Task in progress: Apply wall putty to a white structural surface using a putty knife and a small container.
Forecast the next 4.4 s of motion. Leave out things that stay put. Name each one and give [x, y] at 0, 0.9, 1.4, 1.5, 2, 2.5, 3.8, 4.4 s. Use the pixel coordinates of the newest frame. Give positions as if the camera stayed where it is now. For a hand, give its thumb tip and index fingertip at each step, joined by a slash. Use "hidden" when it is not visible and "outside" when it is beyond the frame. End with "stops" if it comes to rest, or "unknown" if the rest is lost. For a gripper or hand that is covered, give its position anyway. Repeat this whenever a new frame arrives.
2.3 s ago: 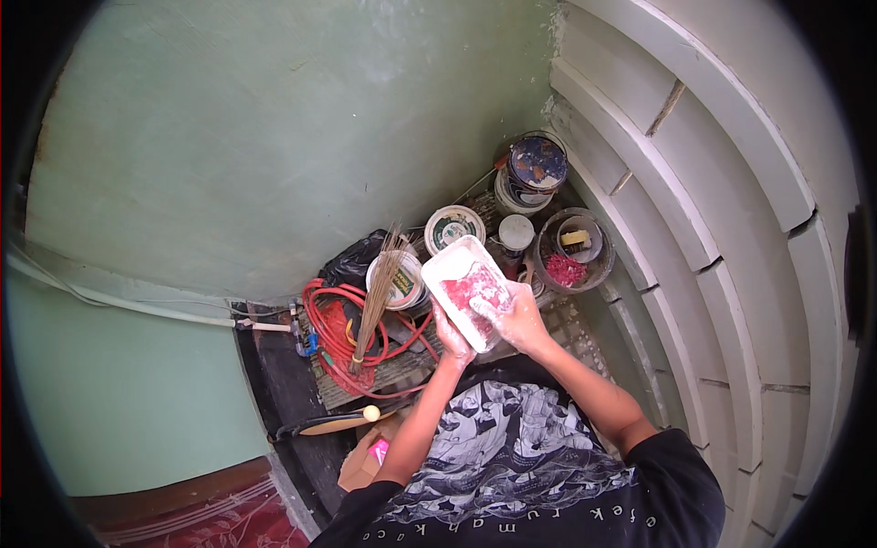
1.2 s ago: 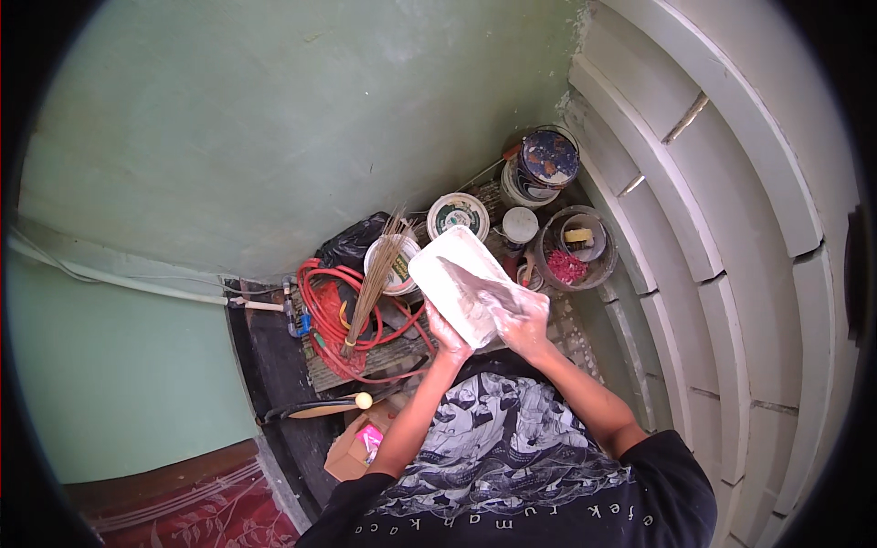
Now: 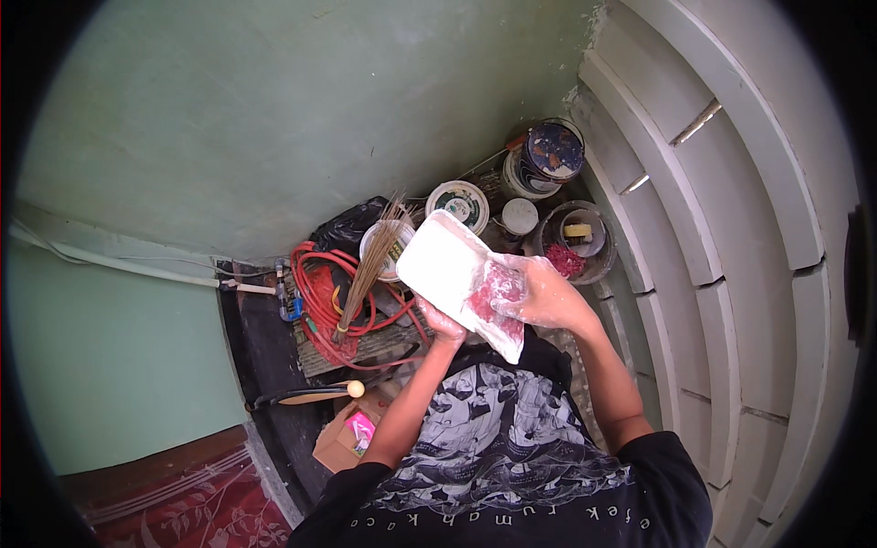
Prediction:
red putty knife: [497, 301] [465, 280] [477, 271] [466, 281] [475, 270] [507, 232] outside outside
left hand: [415, 296]/[419, 263] [422, 288]/[434, 257] [422, 283]/[444, 254] [421, 286]/[439, 254] [421, 287]/[438, 257] [417, 280]/[447, 249] [397, 302]/[403, 264] [401, 298]/[407, 263]
right hand: [502, 308]/[493, 269] [470, 295]/[468, 259] [478, 286]/[484, 254] [470, 290]/[470, 260] [474, 285]/[481, 251] [521, 235]/[529, 206] outside outside

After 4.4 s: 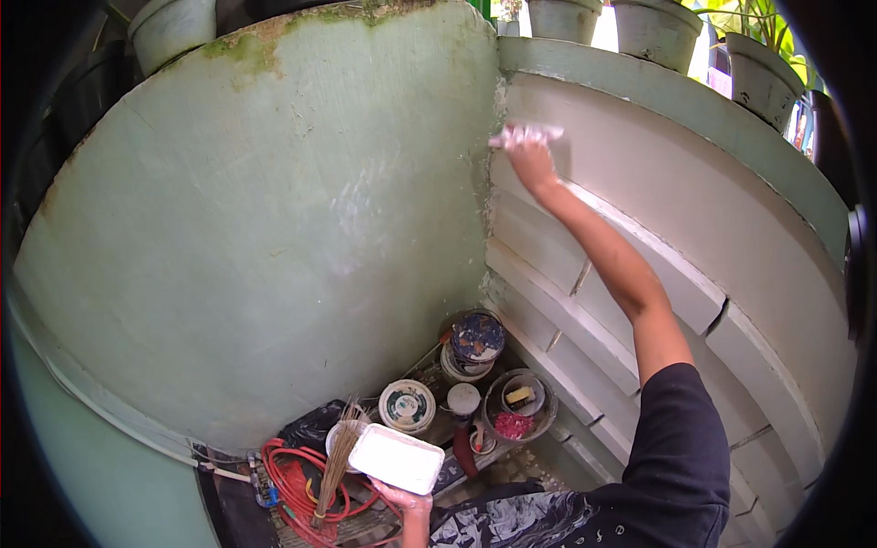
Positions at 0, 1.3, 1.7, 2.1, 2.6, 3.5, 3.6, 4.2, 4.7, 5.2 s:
red putty knife: [529, 136] [535, 160] [544, 135] [535, 102] [538, 146] [546, 166] [533, 165] [533, 99] [546, 103] [628, 147]
right hand: [511, 146]/[516, 142] [510, 157]/[516, 148] [524, 143]/[531, 140] [515, 117]/[515, 111] [517, 158]/[522, 143] [533, 164]/[531, 149] [518, 171]/[514, 162] [519, 106]/[521, 95] [527, 112]/[532, 106] [612, 148]/[615, 139]

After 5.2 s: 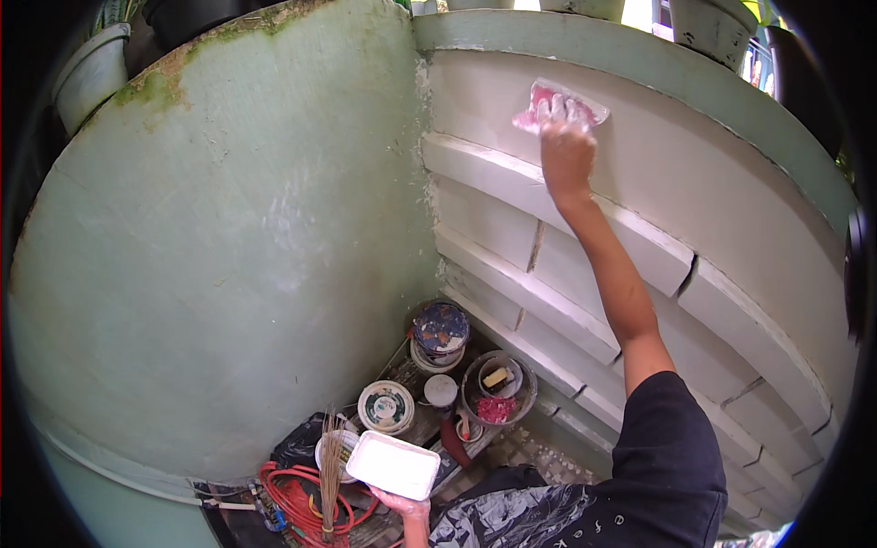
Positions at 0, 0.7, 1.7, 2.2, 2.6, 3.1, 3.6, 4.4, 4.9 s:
white rectangular putty container: [393, 464] [396, 467] [399, 467] [410, 433] [411, 437] [418, 445] [410, 458] [405, 458] [400, 463]
red putty knife: [562, 110] [502, 134] [602, 114] [484, 321] [407, 443] [415, 443] [497, 335] [482, 104] [476, 110]
left hand: [367, 487]/[370, 461] [368, 488]/[374, 461] [369, 484]/[379, 459] [371, 452]/[385, 421] [370, 465]/[387, 426] [377, 464]/[399, 433] [367, 473]/[390, 438] [365, 473]/[381, 444] [367, 479]/[377, 452]
right hand: [544, 113]/[546, 104] [493, 147]/[487, 140] [592, 136]/[588, 125] [488, 334]/[495, 299] [421, 455]/[410, 427] [421, 451]/[414, 426] [517, 340]/[533, 292] [499, 97]/[506, 91] [473, 92]/[470, 78]

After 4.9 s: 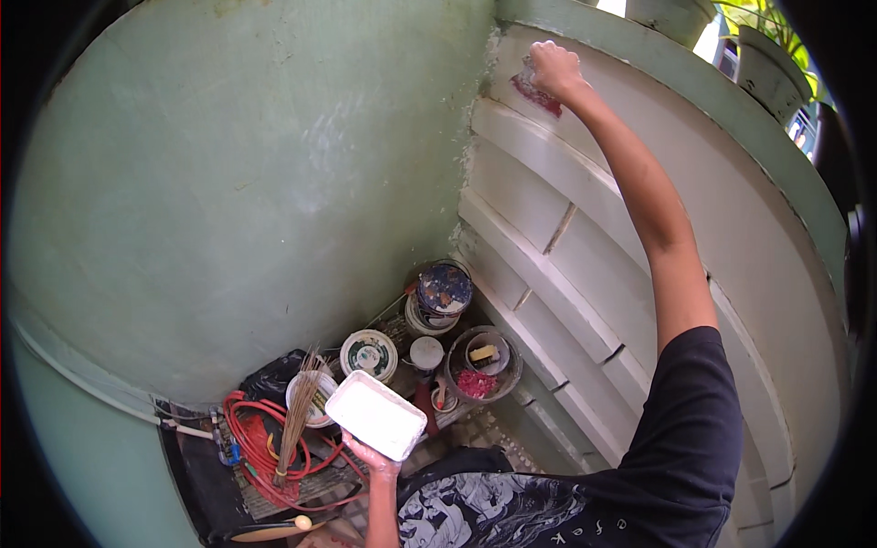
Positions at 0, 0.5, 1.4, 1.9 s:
red putty knife: [536, 88] [528, 95] [531, 102] [526, 71]
right hand: [537, 71]/[538, 58] [521, 75]/[517, 65] [519, 74]/[514, 70] [515, 53]/[510, 49]

